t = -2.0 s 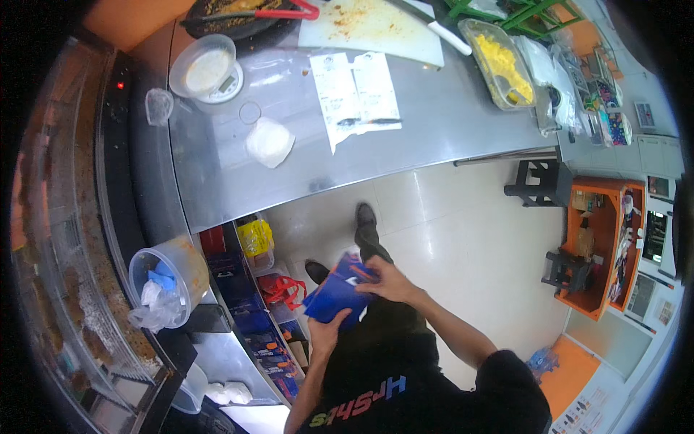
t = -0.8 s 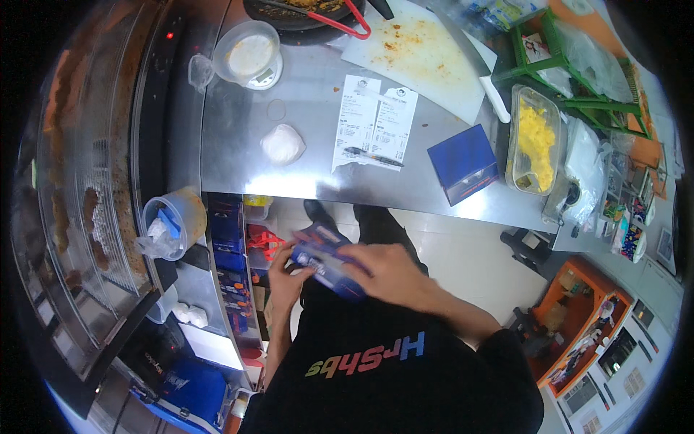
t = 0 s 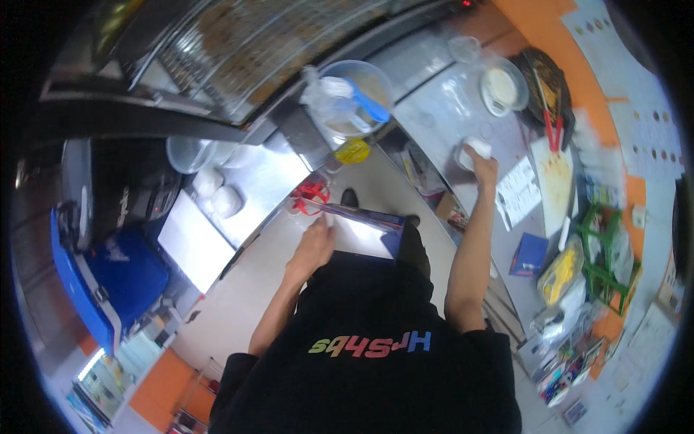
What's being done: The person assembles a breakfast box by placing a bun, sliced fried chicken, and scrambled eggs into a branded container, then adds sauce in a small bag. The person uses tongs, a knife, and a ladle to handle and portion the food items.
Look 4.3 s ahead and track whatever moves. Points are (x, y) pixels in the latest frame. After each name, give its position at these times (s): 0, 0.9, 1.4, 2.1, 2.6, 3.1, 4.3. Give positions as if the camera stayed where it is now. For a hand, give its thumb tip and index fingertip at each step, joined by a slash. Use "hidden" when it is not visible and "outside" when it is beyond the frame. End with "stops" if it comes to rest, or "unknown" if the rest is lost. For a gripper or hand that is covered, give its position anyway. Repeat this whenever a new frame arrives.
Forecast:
blue branded takeaway box: (360, 234) (457, 195) (488, 139) (478, 144) stops
blue branded takeaway box: (529, 255) (529, 255) (529, 255) (525, 253) (525, 267) (515, 260) (524, 257)
white paper-wrapped bun: (473, 153) (440, 201) (452, 171) (465, 135) stops
white paper-wrapped bun: (226, 202) (226, 202) (226, 202) (209, 191) (281, 209) (530, 270) (516, 253)
left hand: (331, 229)/(325, 224) (414, 190)/(415, 165) (457, 141)/(458, 137) (229, 189)/(196, 188) (306, 216)/(280, 196) (522, 280)/(525, 265) (515, 246)/(526, 227)
right hand: (465, 147)/(487, 158) (426, 204)/(443, 193) (471, 134)/(481, 134) (527, 243)/(525, 267) (520, 257)/(523, 259) (499, 272)/(504, 256) (517, 258)/(515, 254)

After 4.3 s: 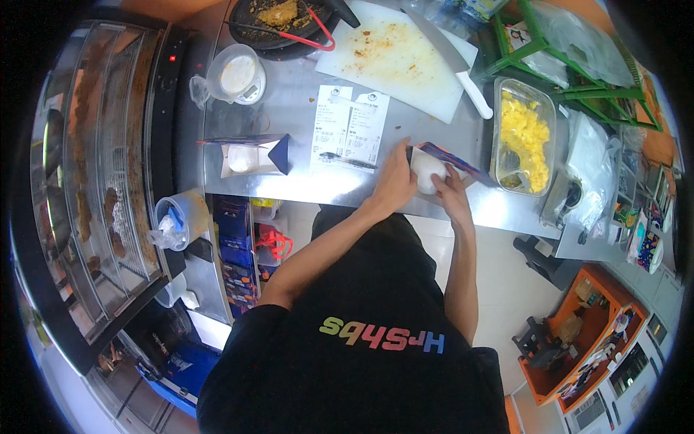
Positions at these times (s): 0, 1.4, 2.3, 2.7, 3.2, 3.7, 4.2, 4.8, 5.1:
red-handled metal tongs: (297, 31) (297, 31) (303, 0) (129, 150) (91, 167) (71, 198) (75, 269) (78, 243) (62, 229)
sliding glass warmer door: hidden hidden (89, 263) (73, 227) (53, 206) stops
steel cutlet tray: hidden hidden (77, 293) (77, 293) (82, 297) (94, 319) (102, 318) (98, 312) (97, 310)
fried chicken cutlet: hidden hidden hidden hidden hidden (89, 312) (95, 312) (90, 289) (95, 287)
left hand: (412, 171)/(406, 141) (369, 182)/(360, 150) (101, 245)/(85, 278) (99, 172)/(72, 202) (96, 294)/(82, 292) (137, 326)/(122, 324) (149, 328)/(139, 329) (142, 318)/(131, 322) (139, 314)/(128, 318)
right hand: (434, 177)/(443, 167) (352, 96)/(352, 84) (328, 26)/(341, 8) (169, 154)/(140, 119) (99, 156)/(86, 129) (64, 170)/(37, 179) (53, 252)/(46, 276) (49, 215)/(37, 243) unknown

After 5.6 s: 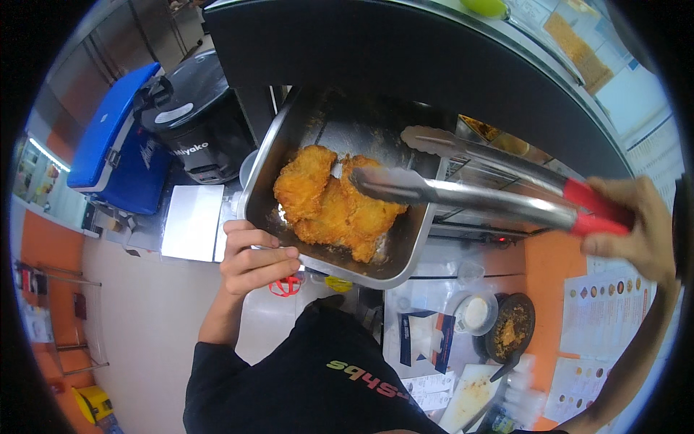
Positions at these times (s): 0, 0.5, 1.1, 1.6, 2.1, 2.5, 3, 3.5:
red-handled metal tongs: (504, 187) (433, 196) (429, 204) (413, 208) (521, 193) (552, 283) (491, 426) (486, 432)
steel cutlet tray: (347, 184) (332, 183) (334, 185) (336, 186) (370, 164) (410, 116) stops
fried chicken cutlet: (372, 195) (356, 241) (364, 245) (359, 247) (448, 221) (495, 294) (481, 396) (464, 406)
fried chicken cutlet: (334, 220) (315, 217) (327, 200) (329, 200) (426, 149) (509, 212) (498, 389) (477, 395)
left hand: (298, 266)/(301, 262) (280, 250)/(282, 248) (281, 242)/(270, 235) (274, 231)/(259, 224) (318, 223)/(318, 224) (325, 143)/(328, 135) (337, 112)/(320, 77) (461, 380)/(475, 378)
right hand: (580, 250)/(600, 179) (530, 211)/(508, 177) (535, 224)/(510, 194) (509, 219)/(490, 190) (619, 242)/(627, 239) (612, 364)/(608, 370) outside outside

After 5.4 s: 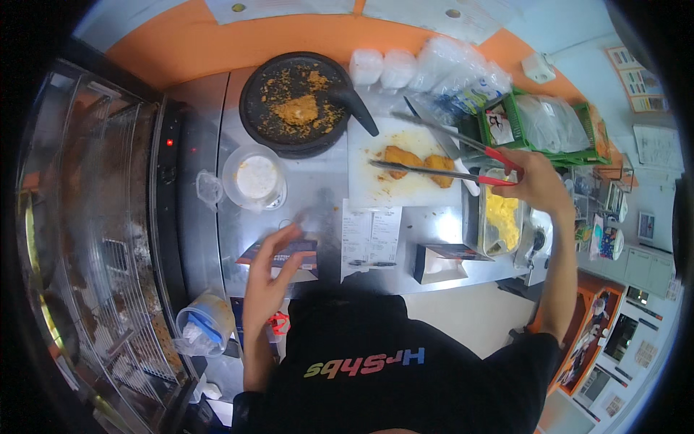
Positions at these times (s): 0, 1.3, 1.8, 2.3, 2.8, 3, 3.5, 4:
blue branded takeaway box: (445, 263) (455, 258) (467, 252) stops
red-handled metal tongs: (450, 155) (319, 87) stops
white-handled kitchen knife: (447, 143) (451, 143) (469, 174) (436, 186) (434, 181) (435, 179) stops
left hand: (303, 253)/(297, 225) (435, 274)/(440, 257) (443, 263)/(445, 258) (461, 154)/(458, 150) (468, 153)/(456, 150) (474, 150)/(461, 152) (474, 155)/(463, 155) (477, 147)/(469, 149)
right hand: (490, 189)/(489, 145) (457, 184)/(466, 178) (464, 222)/(449, 235) (429, 215)/(415, 224) (423, 206)/(414, 220) (420, 203)/(417, 213) (429, 208)/(425, 218) (425, 204)/(417, 218)

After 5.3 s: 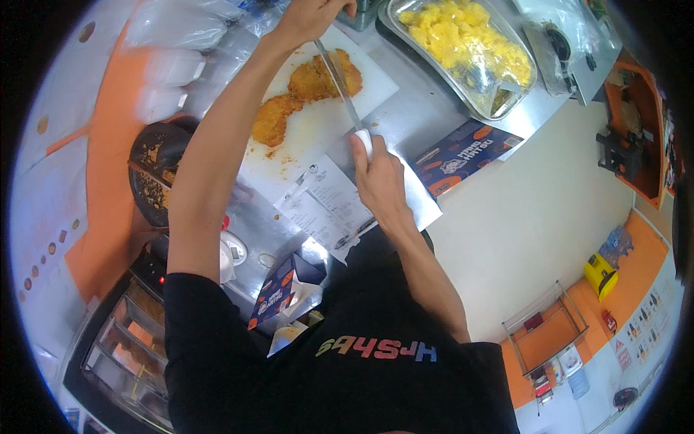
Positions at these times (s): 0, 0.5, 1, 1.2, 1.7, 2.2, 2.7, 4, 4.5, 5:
white-handled kitchen knife: (342, 89) (318, 104) (318, 99) (316, 102) (302, 102) (287, 114) (279, 128) (266, 130) (267, 144) (265, 137)
left hand: (336, 10)/(340, 7) (310, 21)/(316, 16) stops
right hand: (350, 139)/(363, 153) (325, 145)/(344, 157) (327, 142)/(344, 153) (323, 141)/(343, 154) (319, 147)/(334, 159) (301, 150)/(322, 160) (292, 165)/(318, 172) (283, 170)/(306, 179) (277, 177)/(301, 186) (277, 172)/(300, 178)

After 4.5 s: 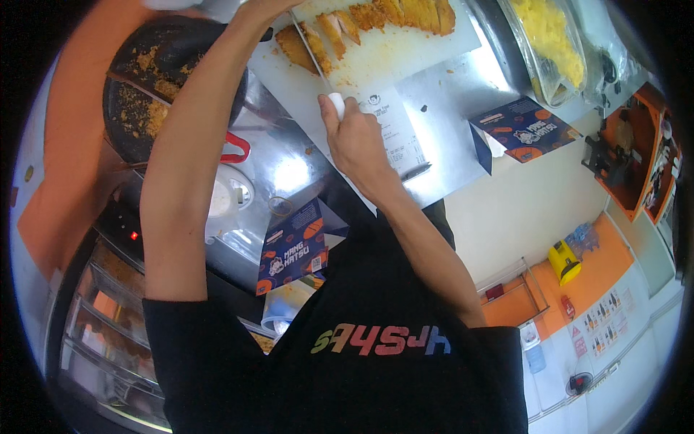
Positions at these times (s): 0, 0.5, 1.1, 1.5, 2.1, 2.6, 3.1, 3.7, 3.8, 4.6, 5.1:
white-handled kitchen knife: (314, 60) (324, 48) (291, 62) (291, 59) (299, 49) (376, 36) (372, 44) (388, 45) (377, 51) (270, 51) (194, 65)
black stone pestle: (257, 36) (257, 36) (257, 36) (257, 36) (257, 36) (257, 36) (257, 36) outside outside (130, 130) hidden
right hand: (323, 101)/(343, 117) (336, 92)/(348, 107) (304, 107)/(324, 121) (301, 103)/(325, 115) (313, 95)/(330, 112) (385, 83)/(392, 103) (372, 86)/(387, 102) (407, 99)/(413, 108) (406, 102)/(412, 110) (344, 100)/(359, 89) (210, 130)/(203, 84)

